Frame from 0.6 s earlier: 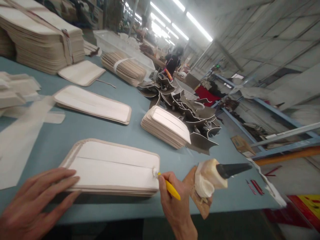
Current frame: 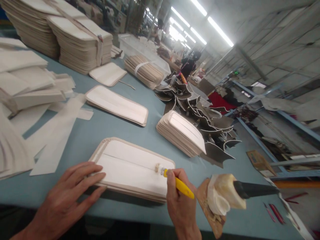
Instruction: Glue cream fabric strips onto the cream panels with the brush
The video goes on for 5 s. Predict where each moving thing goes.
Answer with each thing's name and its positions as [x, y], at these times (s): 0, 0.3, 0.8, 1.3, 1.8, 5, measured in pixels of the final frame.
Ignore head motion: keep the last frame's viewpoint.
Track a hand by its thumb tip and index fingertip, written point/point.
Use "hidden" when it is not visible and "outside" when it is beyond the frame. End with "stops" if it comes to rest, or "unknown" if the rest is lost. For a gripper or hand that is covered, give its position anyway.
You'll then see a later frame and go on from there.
yellow-handled glue brush: [174, 181] [159, 177] [130, 174] [114, 166] [119, 154] [101, 148]
left hand: [97, 185]/[104, 175] [97, 185]/[104, 177] [97, 185]/[103, 178] [95, 186]/[102, 178] [95, 186]/[102, 179] outside
right hand: [167, 172]/[165, 184] [150, 170]/[148, 183] [126, 162]/[125, 176] [108, 157]/[108, 170] [118, 145]/[121, 158] [57, 151]/[72, 153]

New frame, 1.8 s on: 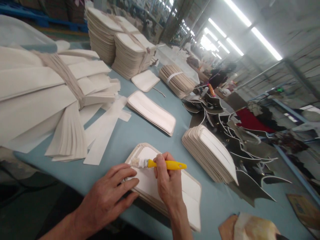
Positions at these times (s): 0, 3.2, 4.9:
yellow-handled glue brush: [159, 164] [156, 160] [142, 146]
cream fabric strip: hidden [76, 112] [113, 148]
left hand: [132, 188]/[139, 184] [78, 103]/[71, 122] unknown
right hand: [161, 155]/[159, 168] [128, 156]/[130, 157] [126, 128]/[126, 149]

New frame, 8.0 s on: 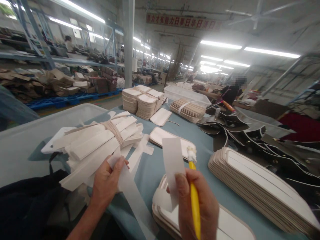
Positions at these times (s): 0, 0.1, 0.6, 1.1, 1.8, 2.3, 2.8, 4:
yellow-handled glue brush: [194, 193] [217, 199] [238, 228] [217, 228] [198, 203] [192, 194] [189, 191] [188, 191]
cream fabric strip: [174, 175] [190, 183] [207, 209] [194, 222] [186, 211] [183, 204] [181, 202] [196, 204]
cream fabric strip: [134, 195] [134, 190] [134, 176] stops
left hand: [127, 157]/[124, 163] [128, 153]/[126, 156] [132, 145]/[124, 134] [178, 202]/[171, 215] [166, 220]/[166, 205] [161, 218]/[167, 215] unknown
right hand: [178, 171]/[172, 181] [194, 178]/[190, 189] [214, 210]/[211, 219] [195, 216]/[196, 227] [186, 198]/[191, 206] [184, 195]/[185, 198] [184, 194]/[184, 196] [183, 195]/[181, 194]

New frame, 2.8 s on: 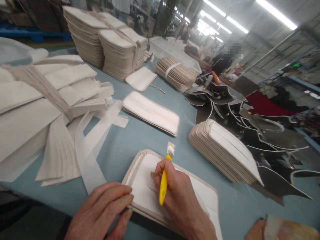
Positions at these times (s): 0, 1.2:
cream fabric strip: [154, 187] [172, 188]

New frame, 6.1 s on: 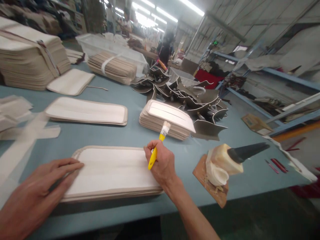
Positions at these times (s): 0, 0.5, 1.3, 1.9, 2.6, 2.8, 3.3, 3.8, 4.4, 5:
yellow-handled glue brush: [158, 146] [142, 140] [149, 142] [148, 141] [144, 146] [144, 144] [146, 144] [153, 144] [150, 143] [131, 143]
right hand: [148, 148]/[148, 150] [134, 143]/[132, 140] [143, 146]/[141, 143] [143, 144]/[141, 141] [137, 149]/[135, 147] [136, 148]/[135, 146] [141, 147]/[137, 144] [147, 145]/[145, 141] [145, 146]/[142, 142] [122, 150]/[121, 146]

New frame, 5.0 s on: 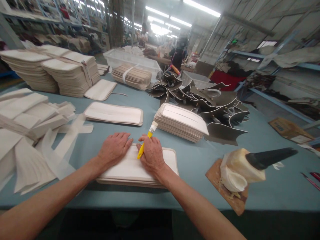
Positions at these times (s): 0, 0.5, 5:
yellow-handled glue brush: [147, 140] [168, 143] [147, 170]
left hand: [131, 140]/[131, 137] [130, 140]/[131, 137] [99, 189]/[99, 180]
right hand: [139, 145]/[139, 142] [159, 145]/[158, 142] [150, 156]/[143, 167]

